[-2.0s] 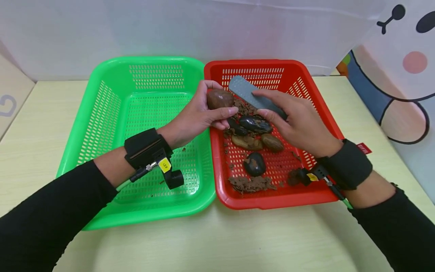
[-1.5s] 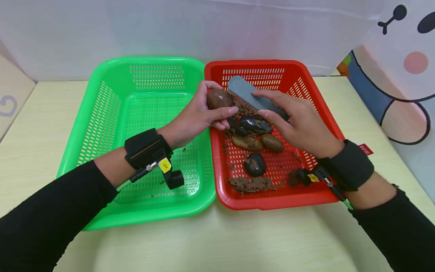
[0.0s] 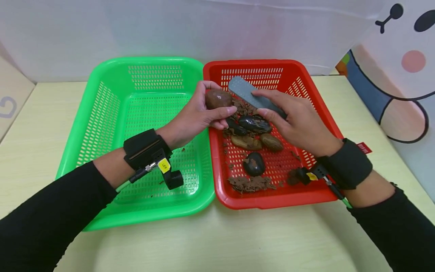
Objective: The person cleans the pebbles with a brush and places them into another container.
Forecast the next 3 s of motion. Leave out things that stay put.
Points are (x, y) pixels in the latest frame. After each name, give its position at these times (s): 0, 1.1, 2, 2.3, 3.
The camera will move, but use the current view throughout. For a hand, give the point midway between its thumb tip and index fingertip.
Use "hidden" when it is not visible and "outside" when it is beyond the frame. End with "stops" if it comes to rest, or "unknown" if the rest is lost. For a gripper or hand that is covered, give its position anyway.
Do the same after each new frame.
grey-blue scrub brush: (256, 97) (254, 97) (254, 103) (254, 106) (258, 101)
reddish-brown oval pebble: (218, 99) (218, 100) (213, 105) (216, 107) (217, 109)
left hand: (225, 97) (227, 101) (225, 110) (233, 108) (235, 105)
right hand: (258, 104) (256, 103) (258, 116) (258, 118) (261, 114)

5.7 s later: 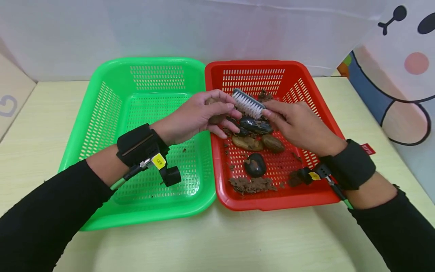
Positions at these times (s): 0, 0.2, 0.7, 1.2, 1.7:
grey-blue scrub brush: (256, 107) (255, 108) (254, 109) (260, 99) (280, 75)
reddish-brown oval pebble: (215, 110) (201, 94) (193, 122) (191, 116) (190, 109)
left hand: (232, 105) (219, 94) (194, 117) (204, 94) (253, 96)
right hand: (259, 114) (259, 115) (259, 116) (263, 107) (282, 83)

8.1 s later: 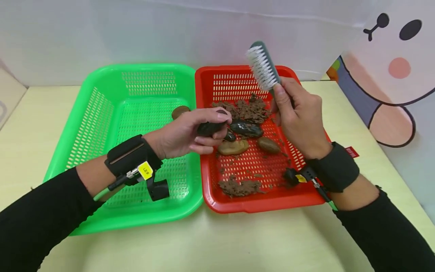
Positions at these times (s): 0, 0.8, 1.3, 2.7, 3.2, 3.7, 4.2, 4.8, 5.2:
grey-blue scrub brush: (268, 76) (268, 76) (248, 97) (237, 113) (235, 115) (236, 113) (234, 115) (232, 115) (236, 110)
round black pebble: (212, 126) (228, 125) (210, 112) (205, 112) (207, 114) (210, 115) stops
left hand: (225, 122) (236, 123) (224, 113) (221, 116) (225, 119) stops
right hand: (271, 88) (270, 88) (252, 102) (241, 119) (239, 120) (242, 120) (240, 121) (238, 123) (241, 117)

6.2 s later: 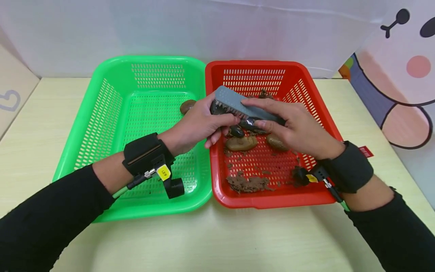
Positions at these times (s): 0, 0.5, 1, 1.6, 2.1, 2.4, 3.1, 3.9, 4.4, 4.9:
grey-blue scrub brush: (245, 107) (249, 105) (250, 104) (250, 103) (252, 100) (245, 108) (250, 101) (245, 108) (247, 105) (257, 104)
left hand: (236, 113) (236, 113) (236, 113) (236, 112) (235, 114) (236, 114) (236, 113) (239, 122) (238, 122) (237, 117)
right hand: (251, 114) (254, 112) (254, 111) (255, 111) (256, 109) (252, 114) (254, 110) (252, 114) (254, 114) (264, 110)

